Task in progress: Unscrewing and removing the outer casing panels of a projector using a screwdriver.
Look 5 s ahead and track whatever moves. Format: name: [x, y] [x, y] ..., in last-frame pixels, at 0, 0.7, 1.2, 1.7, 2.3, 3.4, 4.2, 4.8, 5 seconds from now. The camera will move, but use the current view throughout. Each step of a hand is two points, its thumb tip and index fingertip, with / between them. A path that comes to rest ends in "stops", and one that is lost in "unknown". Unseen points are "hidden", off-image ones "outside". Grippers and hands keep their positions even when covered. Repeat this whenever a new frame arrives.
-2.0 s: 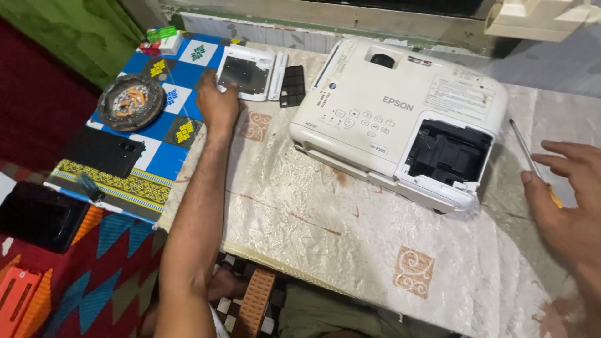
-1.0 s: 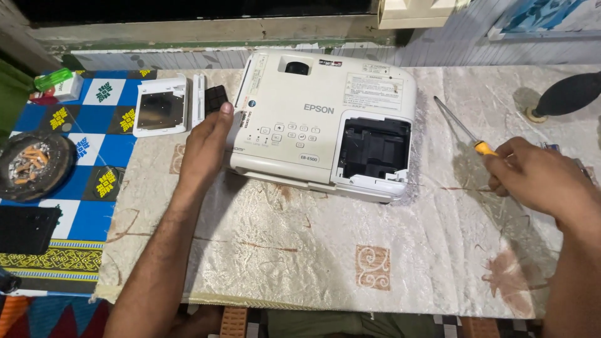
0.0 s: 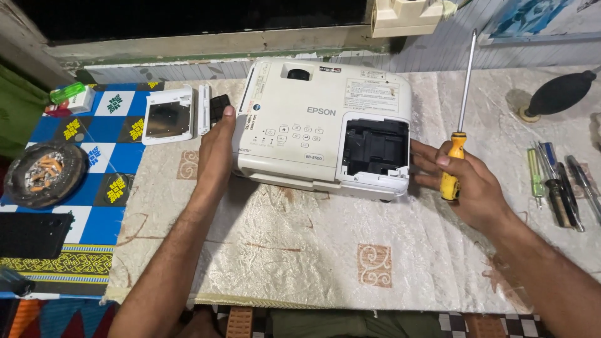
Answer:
white Epson projector: [322, 124] [335, 122] stops
yellow-handled screwdriver: [459, 136] [486, 120] [489, 124] [528, 112] [451, 120] [427, 121] [416, 114] [429, 127] [420, 124]
left hand: [230, 109]/[246, 119] [245, 121]/[247, 127] [231, 120]/[241, 142] [231, 122]/[239, 113] [381, 177]/[394, 154] [376, 171]/[385, 164] [387, 166]/[397, 153] [399, 168]/[387, 165] [392, 169]/[402, 157]
right hand: [438, 159]/[435, 160] [459, 143]/[458, 144] [463, 133]/[451, 134] [563, 139]/[549, 141] [475, 86]/[537, 17] [397, 129]/[461, 56] [432, 116]/[452, 69] [442, 119]/[458, 72] [457, 103]/[447, 39]

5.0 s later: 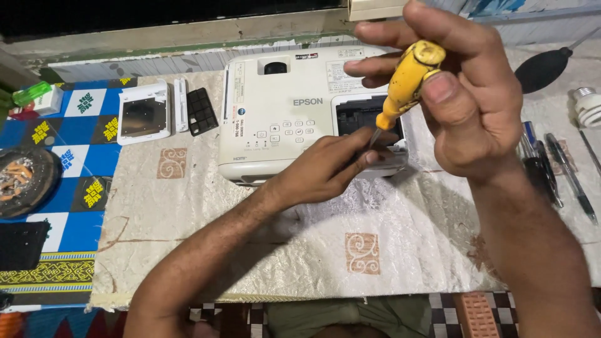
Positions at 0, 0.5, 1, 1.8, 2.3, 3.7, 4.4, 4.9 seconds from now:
yellow-handled screwdriver: [393, 106] [397, 107] [393, 102] [441, 85] [490, 83] [451, 92] stops
left hand: [374, 155]/[383, 142] [379, 158]/[355, 153] [367, 161]/[370, 151] [366, 156]/[370, 143] [358, 150]/[376, 140] stops
right hand: [431, 82]/[417, 13] [368, 141]/[372, 112] [370, 144]/[372, 112] [419, 111]/[434, 66] [473, 83]/[559, 5] [451, 88]/[489, 41] [438, 70]/[480, 40] [459, 65]/[476, 30]

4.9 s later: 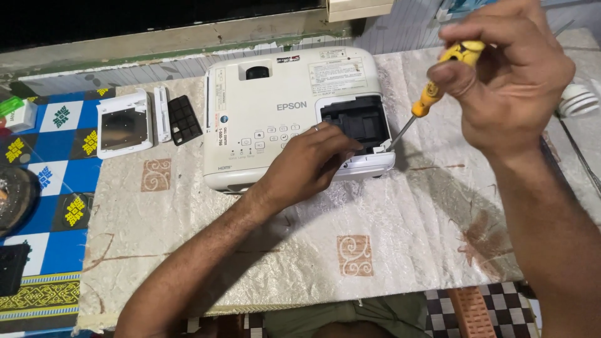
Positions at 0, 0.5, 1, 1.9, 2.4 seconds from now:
yellow-handled screwdriver: [427, 100] [415, 105] [426, 97] [428, 99] [438, 92]
left hand: [343, 157]/[360, 147] [382, 149]/[394, 125] [399, 144]/[391, 142] [370, 137]/[380, 131] [370, 139]/[378, 131]
right hand: [436, 69]/[451, 33] [463, 63]/[447, 12] [400, 128]/[409, 114] [398, 132]/[401, 115] [409, 129]/[407, 103]

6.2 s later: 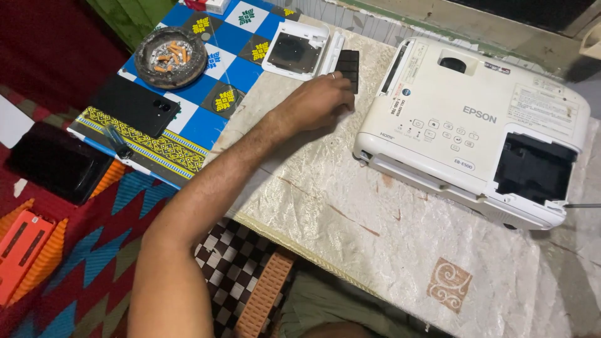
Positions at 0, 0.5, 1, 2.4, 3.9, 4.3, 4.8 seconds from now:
white Epson projector: [474, 130] [474, 130] [474, 130] [474, 130] [440, 130] [437, 130] [459, 133]
yellow-handled screwdriver: hidden hidden outside outside [598, 171] outside outside
left hand: [343, 114]/[346, 112] [328, 132]/[330, 129] [308, 142]/[296, 145] [505, 65]/[472, 29] [396, 92]/[379, 79] [389, 95]/[375, 63] [567, 173]/outside

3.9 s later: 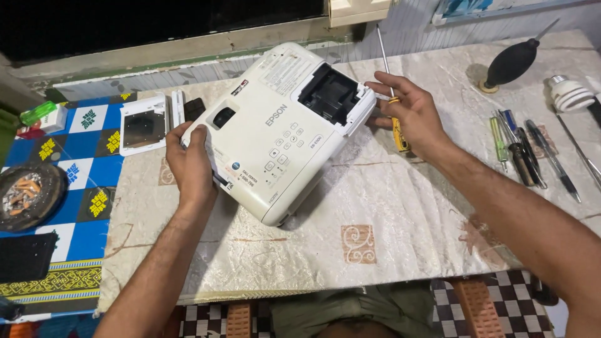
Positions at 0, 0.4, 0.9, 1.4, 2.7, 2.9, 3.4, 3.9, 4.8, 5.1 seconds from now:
yellow-handled screwdriver: [394, 101] [421, 113] [448, 103] [462, 118] [448, 118] [448, 119] [449, 120] [451, 120] [448, 124] [447, 125]
left hand: [211, 128]/[199, 123] [209, 132]/[181, 114] [372, 116]/[391, 63] [373, 120]/[384, 86] [370, 119]/[380, 101] stops
right hand: [384, 110]/[379, 72] [405, 111]/[413, 95] [456, 134]/[456, 106] [478, 123]/[482, 119] [466, 137]/[482, 121] [483, 125]/[488, 116] [480, 135]/[498, 120] [477, 126]/[476, 117] [467, 140]/[470, 124] [469, 138]/[470, 124]

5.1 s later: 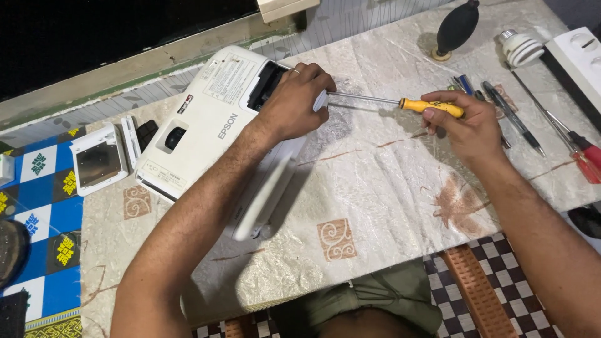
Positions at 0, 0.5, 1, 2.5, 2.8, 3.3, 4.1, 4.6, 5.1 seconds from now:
yellow-handled screwdriver: [401, 103] [399, 106] [396, 111] [395, 115] [397, 112] [392, 110] [399, 112] [399, 107] [388, 106]
left hand: [325, 112]/[333, 93] [323, 111]/[331, 92] [322, 109]/[332, 92] [249, 42]/[217, 49] [250, 44]/[220, 50] [248, 45]/[220, 54] [249, 44]/[219, 50] [245, 45]/[213, 48] [347, 107]/[348, 100]
right hand: [425, 113]/[424, 99] [421, 115]/[424, 97] [418, 113]/[407, 113] [404, 122]/[392, 111] [405, 119]/[397, 105] [408, 113]/[394, 109] [398, 119]/[405, 114] [403, 112]/[405, 102] [394, 110]/[395, 107]

